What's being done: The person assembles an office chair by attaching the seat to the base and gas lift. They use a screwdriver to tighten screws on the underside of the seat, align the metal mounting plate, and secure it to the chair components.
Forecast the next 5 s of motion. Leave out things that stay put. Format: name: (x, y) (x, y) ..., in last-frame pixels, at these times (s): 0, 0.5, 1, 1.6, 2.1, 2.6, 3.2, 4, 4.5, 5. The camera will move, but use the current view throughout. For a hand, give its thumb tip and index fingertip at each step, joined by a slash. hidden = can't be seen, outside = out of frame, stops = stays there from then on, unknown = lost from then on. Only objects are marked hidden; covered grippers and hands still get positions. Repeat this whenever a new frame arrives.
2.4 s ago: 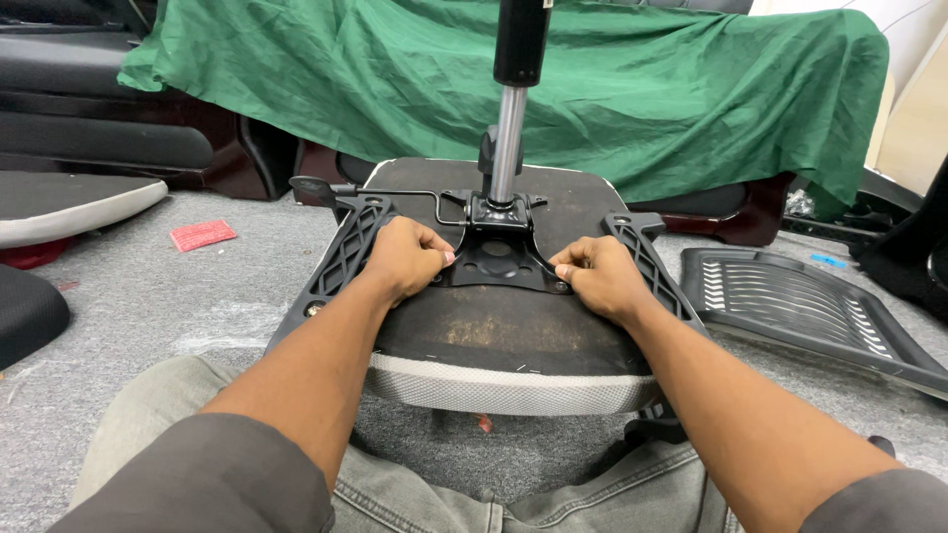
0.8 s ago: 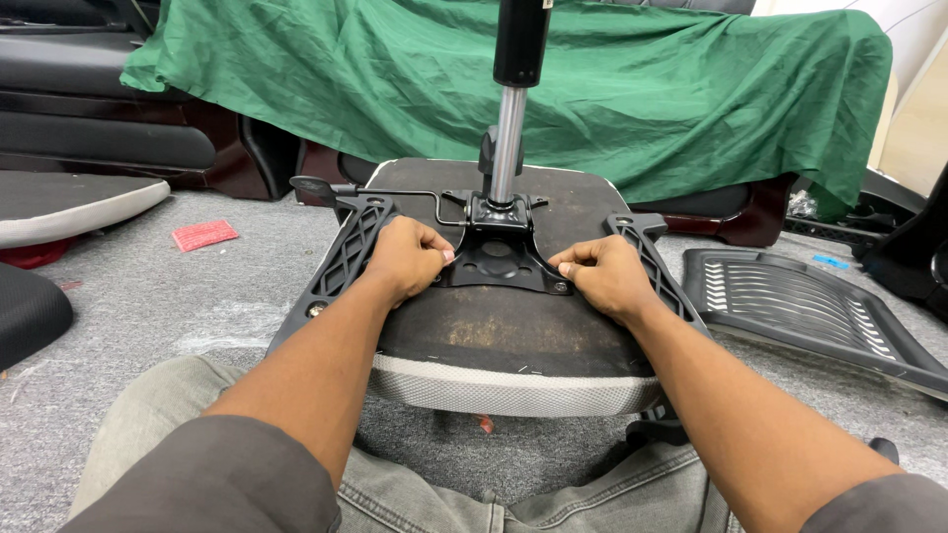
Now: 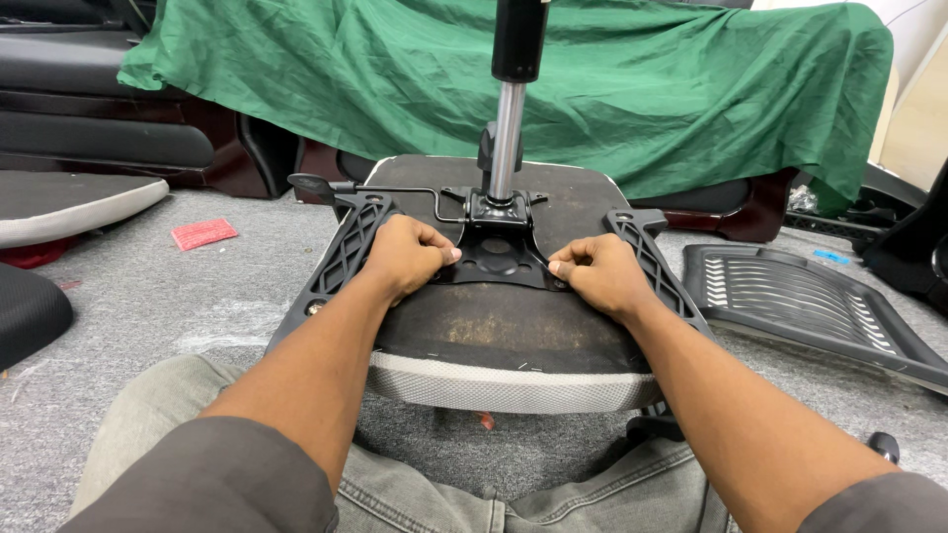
left hand: (456, 255)/(447, 255) (454, 257)/(448, 254) (454, 257)/(448, 254) (453, 258)/(448, 248) (474, 248)/(471, 236) (567, 236)/(565, 226) (697, 258)/(695, 248) (773, 303)/(765, 297) (782, 334)/(770, 325) (779, 333)/(767, 325)
right hand: (554, 267)/(554, 264) (555, 270)/(557, 266) (566, 263)/(556, 261) (567, 266)/(556, 265) (565, 260)/(560, 254) (650, 247)/(641, 239) (790, 297)/(781, 288) (850, 391)/(837, 377) (830, 442)/(831, 426) (853, 480)/(823, 455)

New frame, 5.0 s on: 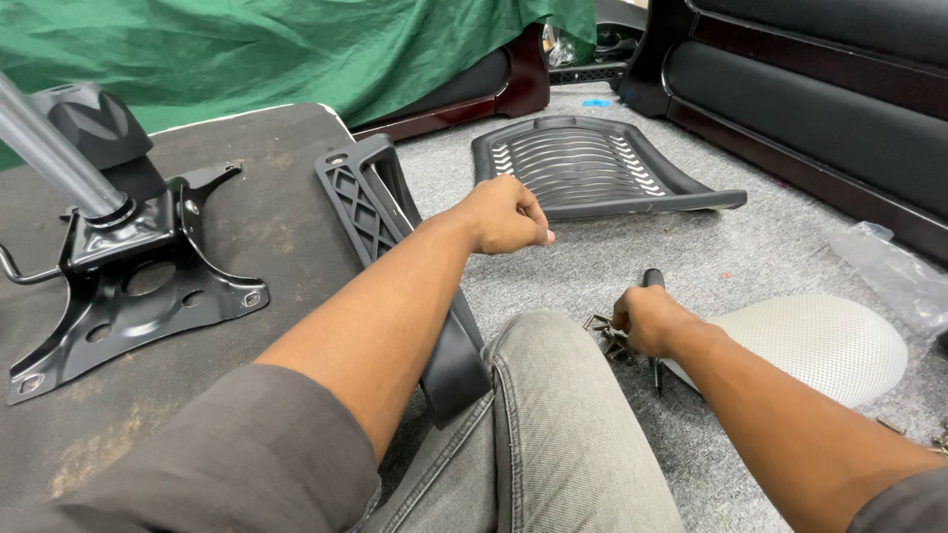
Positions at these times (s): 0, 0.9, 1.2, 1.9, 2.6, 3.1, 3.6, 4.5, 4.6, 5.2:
small metal screw: hidden (606, 322) (585, 289) (510, 216) (350, 199) (275, 271) (276, 289) (245, 298) (241, 299) (261, 294)
left hand: (549, 241)/(539, 235) (530, 206)/(529, 203) (496, 186)/(497, 179) (386, 189)/(388, 185) (252, 257)/(256, 245) (225, 294)/(236, 279) (233, 299)/(237, 285) (236, 299)/(236, 287) (238, 300)/(235, 290) outside
right hand: (643, 339)/(621, 326) (619, 324)/(611, 316) (593, 298)/(583, 284) (499, 222)/(501, 211) (359, 194)/(366, 177) (298, 259)/(295, 242) (298, 278)/(293, 263) (274, 287)/(299, 271) (272, 288)/(311, 276) (274, 227)/(316, 250)

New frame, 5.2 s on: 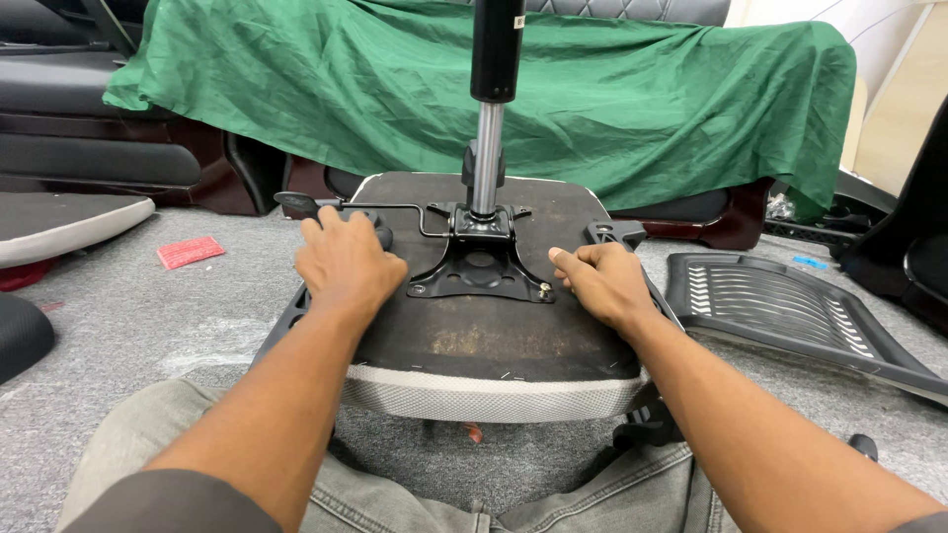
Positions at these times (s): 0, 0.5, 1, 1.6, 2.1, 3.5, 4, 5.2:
black-handled screwdriver: (382, 240) (377, 243) (381, 243) (475, 275) (552, 225) (580, 202) stops
left hand: (383, 256)/(363, 235) (371, 271)/(353, 261) (376, 283)/(360, 260) (486, 256)/(471, 275) (548, 234)/(530, 222) (555, 288)/(547, 276) (553, 286)/(544, 273) (547, 279)/(548, 270)
right hand: (555, 252)/(565, 277) (563, 255)/(560, 282) (558, 266)/(559, 287) (534, 238)/(528, 245) (547, 200)/(587, 133) (563, 176)/(625, 105) (564, 173)/(625, 106) (555, 171)/(615, 95)

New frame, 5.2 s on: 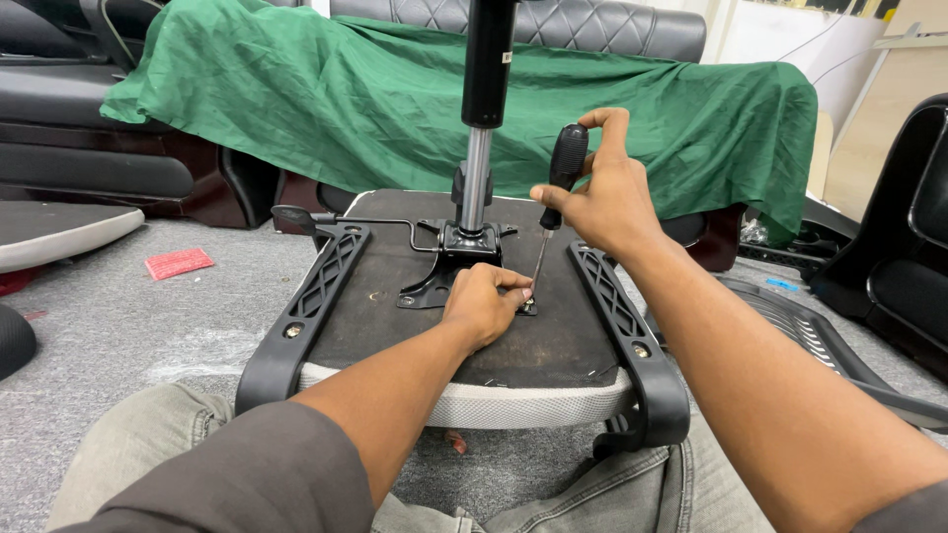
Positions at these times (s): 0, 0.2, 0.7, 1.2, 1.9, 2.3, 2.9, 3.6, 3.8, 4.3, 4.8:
left hand: (528, 292)/(529, 283) (528, 293)/(528, 284) (527, 295)/(529, 287) (525, 300)/(526, 289) (520, 307)/(521, 291) (517, 309)/(522, 290) (521, 308)/(524, 293) (522, 309)/(518, 300) stops
right hand: (535, 192)/(589, 125) (552, 169)/(593, 129) (545, 177)/(591, 119) (581, 192)/(590, 187) (561, 172)/(590, 179) (564, 172)/(603, 189) (560, 174)/(590, 189) (562, 177)/(601, 194) (565, 179)/(575, 182) (567, 185)/(579, 190) (546, 176)/(594, 185)

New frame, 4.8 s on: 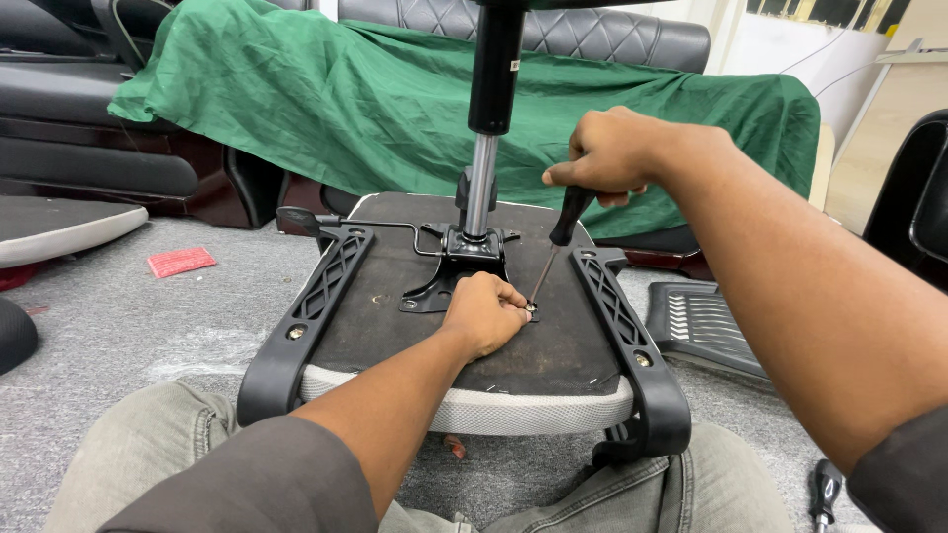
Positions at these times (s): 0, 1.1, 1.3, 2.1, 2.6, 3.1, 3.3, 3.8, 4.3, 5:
right hand: (553, 184)/(601, 194) (564, 190)/(577, 186) (558, 182)/(584, 190) (566, 197)/(576, 183) (574, 196)/(572, 160) (576, 186)/(600, 194) (576, 195)/(582, 186) (569, 190)/(590, 190) (561, 191)/(596, 195) (568, 199)/(576, 182)

